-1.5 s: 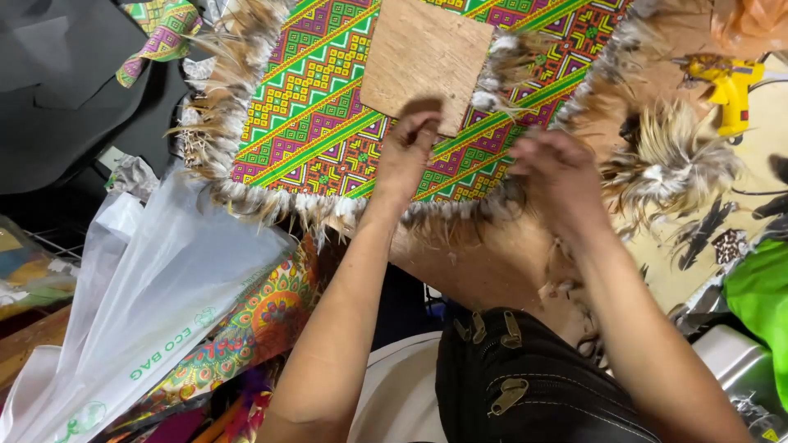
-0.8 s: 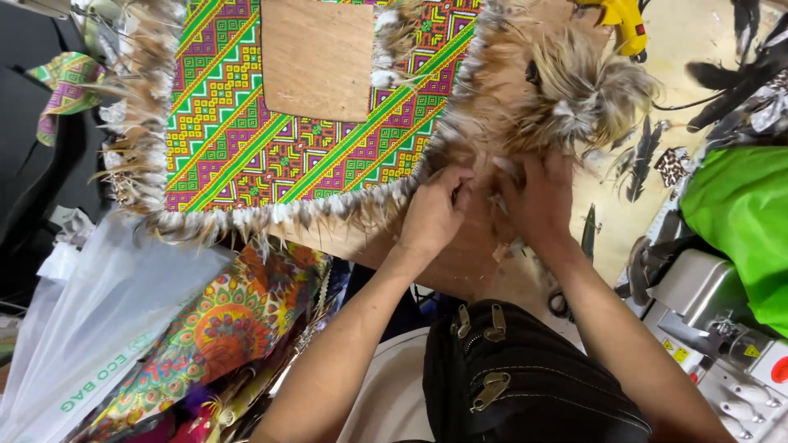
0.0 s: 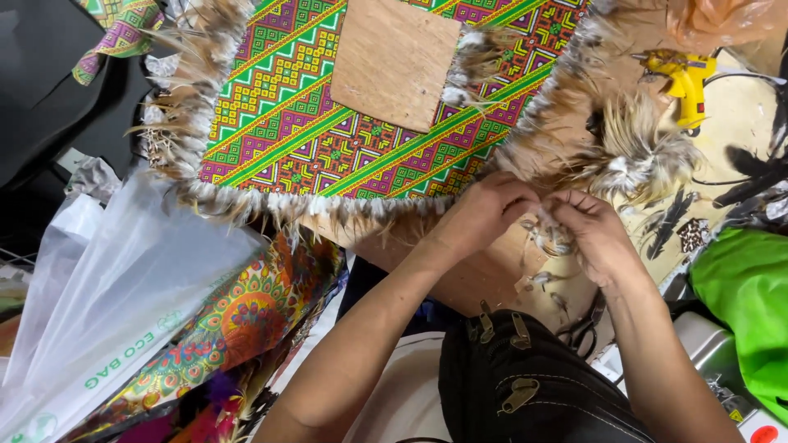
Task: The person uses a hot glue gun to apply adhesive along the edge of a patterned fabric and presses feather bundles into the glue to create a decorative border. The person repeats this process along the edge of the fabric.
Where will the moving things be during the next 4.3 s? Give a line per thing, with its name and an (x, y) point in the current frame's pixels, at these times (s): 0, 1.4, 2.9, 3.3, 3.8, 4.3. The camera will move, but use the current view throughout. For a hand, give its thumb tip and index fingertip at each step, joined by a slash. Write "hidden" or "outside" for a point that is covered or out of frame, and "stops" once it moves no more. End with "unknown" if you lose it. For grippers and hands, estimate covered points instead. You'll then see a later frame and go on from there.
yellow hot glue gun: (685, 81) (685, 81) (758, 61) (546, 120) (492, 101) (499, 99)
small brown and white feather tuft: (545, 206) (450, 107) hidden hidden hidden hidden
left hand: (533, 203)/(538, 196) (430, 129)/(443, 103) (418, 116)/(417, 121) (412, 120)/(417, 125) (427, 115)/(432, 115) (431, 116)/(434, 115)
right hand: (544, 208)/(540, 201) (456, 106)/(458, 112) (736, 100)/(764, 84) (533, 136)/(539, 116) (477, 110)/(493, 112) (481, 112)/(502, 109)

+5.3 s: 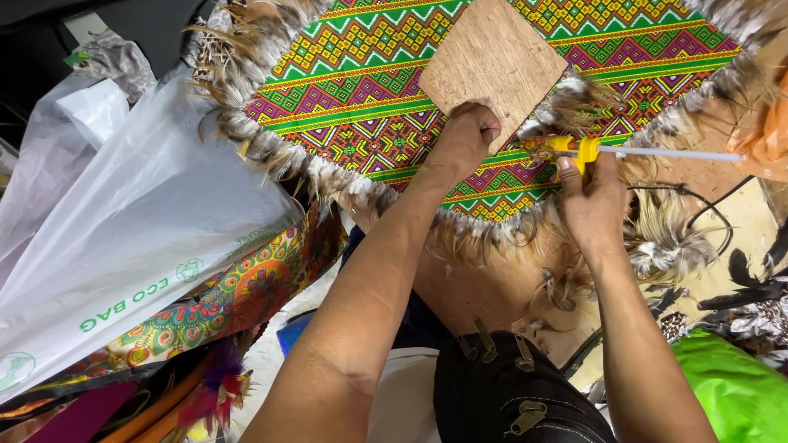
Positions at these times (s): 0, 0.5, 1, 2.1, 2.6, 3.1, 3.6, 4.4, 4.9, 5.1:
yellow hot glue gun: (575, 150) (560, 160) (560, 164) (737, 189) stops
large tan and white feather bundle: (662, 241) (662, 241) (662, 241) (662, 241) (778, 312) (734, 300) stops
small brown and white feather tuft: hidden hidden hidden hidden hidden hidden (604, 311) (591, 256) (535, 188) (536, 148)
left hand: (494, 133)/(498, 134) (493, 132)/(497, 135) (491, 131)/(496, 133) (489, 131)/(494, 133) (491, 129)/(497, 128) (529, 282)/(529, 282) (583, 331)/(573, 328) (566, 242)/(559, 244) (537, 177)/(535, 179) (520, 118)/(515, 118)
right hand: (562, 155)/(572, 161) (549, 173)/(560, 179) (543, 174)/(557, 175) (709, 208)/(762, 202) (760, 334)/outside (600, 319)/(600, 320) (627, 323)/(623, 319) (631, 279)/(639, 264) (542, 187)/(543, 185) (540, 151)/(537, 156)

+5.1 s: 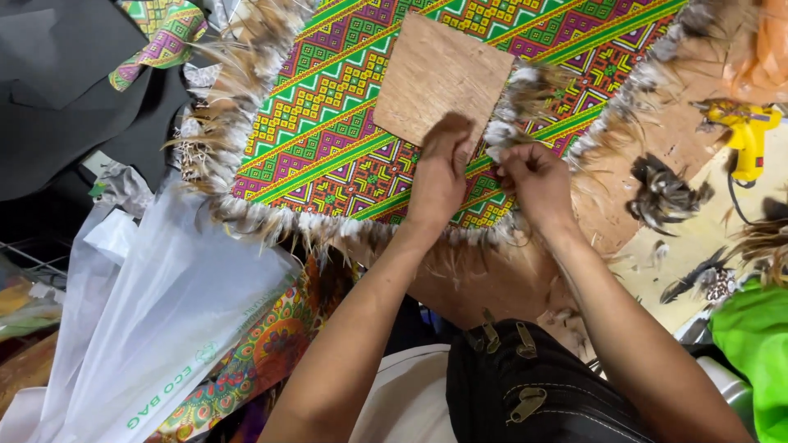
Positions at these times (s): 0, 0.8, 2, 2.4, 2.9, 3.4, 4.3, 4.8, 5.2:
small brown and white feather tuft: (500, 153) (493, 136) hidden hidden hidden hidden hidden hidden hidden
small brown and white feather tuft: hidden hidden (644, 269) (594, 272) (505, 191) (489, 143) (488, 142) (487, 141) hidden
left hand: (468, 135)/(468, 133) (463, 155)/(479, 136) (598, 274)/(600, 268) (595, 262)/(601, 254) (499, 186)/(500, 180) (452, 137)/(453, 128) (454, 144)/(461, 134) (466, 154)/(477, 140) (461, 152)/(472, 138)
right hand: (505, 154)/(503, 159) (488, 143)/(492, 150) (646, 278)/(651, 269) (597, 281)/(595, 273) (511, 195)/(508, 191) (489, 148)/(487, 153) (485, 147)/(489, 152) (484, 148)/(489, 152) (532, 172)/(526, 183)

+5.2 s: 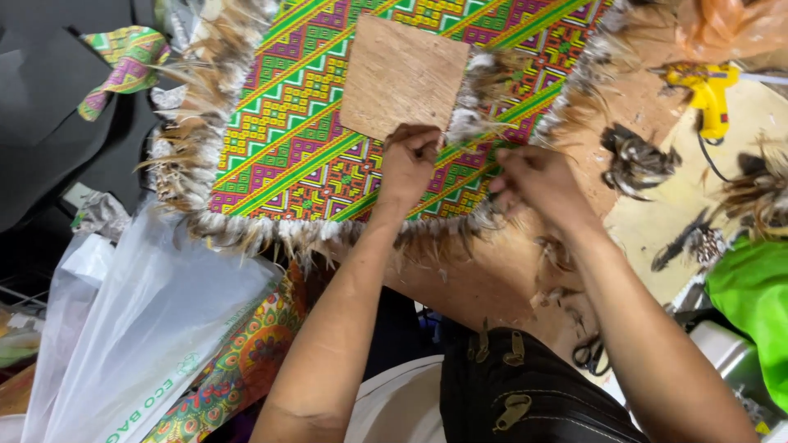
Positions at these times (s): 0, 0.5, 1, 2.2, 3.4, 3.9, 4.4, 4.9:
small brown and white feather tuft: hidden hidden (567, 255) (490, 199) (454, 135) hidden hidden hidden
left hand: (433, 144)/(442, 129) (463, 143)/(441, 148) (497, 310)/(487, 314) (487, 190)/(484, 192) (425, 146)/(427, 122) (447, 129)/(446, 124) (526, 297)/(510, 297) (520, 300)/(512, 296)
right hand: (499, 152)/(497, 164) (611, 260)/(626, 253) (592, 263)/(572, 253) (496, 201)/(495, 197) (455, 141)/(457, 148) (626, 201)/(620, 225) (574, 253)/(577, 240) (536, 230)/(545, 229)

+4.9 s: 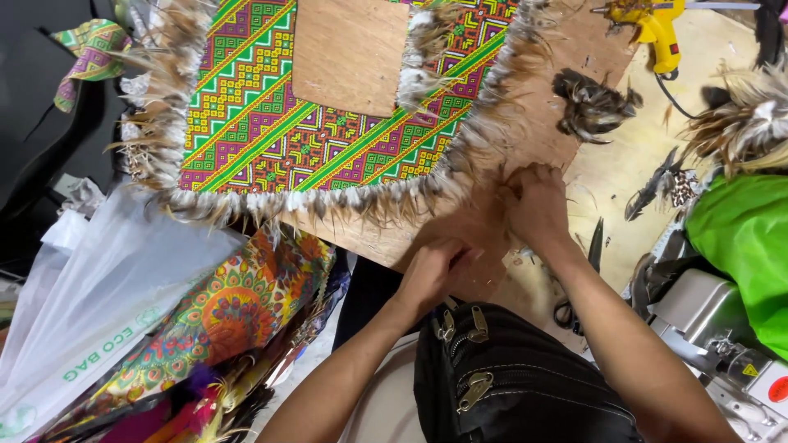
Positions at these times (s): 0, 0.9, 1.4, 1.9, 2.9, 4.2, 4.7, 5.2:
small brown and white feather tuft: hidden (531, 202) (533, 204) (508, 186) (442, 152) (400, 105) stops
left hand: (479, 253)/(474, 252) (525, 200)/(519, 193) (536, 206)/(532, 200) (515, 188)/(506, 178) (441, 134)/(451, 145) (375, 123)/(383, 104) (384, 133)/(391, 114) (386, 132)/(394, 114)
right hand: (501, 189)/(512, 188) (554, 213)/(556, 214) (544, 225)/(549, 231) (507, 194)/(502, 200) (435, 155)/(434, 158) (402, 110)/(403, 116) (413, 109)/(413, 114) (405, 110)/(409, 115)

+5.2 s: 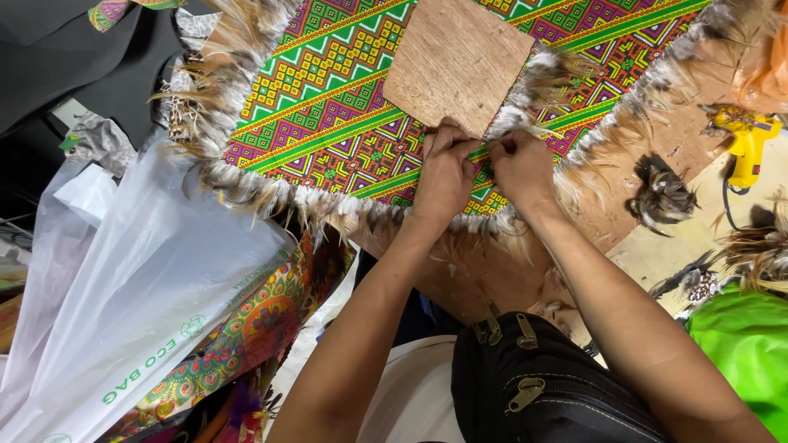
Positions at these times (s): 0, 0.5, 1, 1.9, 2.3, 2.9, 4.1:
small brown and white feather tuft: hidden hidden hidden (501, 305) (503, 294) (547, 288) (520, 290)
left hand: (466, 161)/(479, 144) (469, 158)/(482, 143) (486, 233)/(489, 230) (499, 302)/(504, 281) (502, 301)/(500, 294) (535, 300)/(539, 292) (506, 289)/(511, 286)
right hand: (495, 147)/(494, 149) (498, 146)/(499, 151) (565, 301)/(560, 300) (512, 306)/(508, 301) (570, 296)/(572, 287) (566, 287)/(560, 284) (540, 299)/(543, 294)

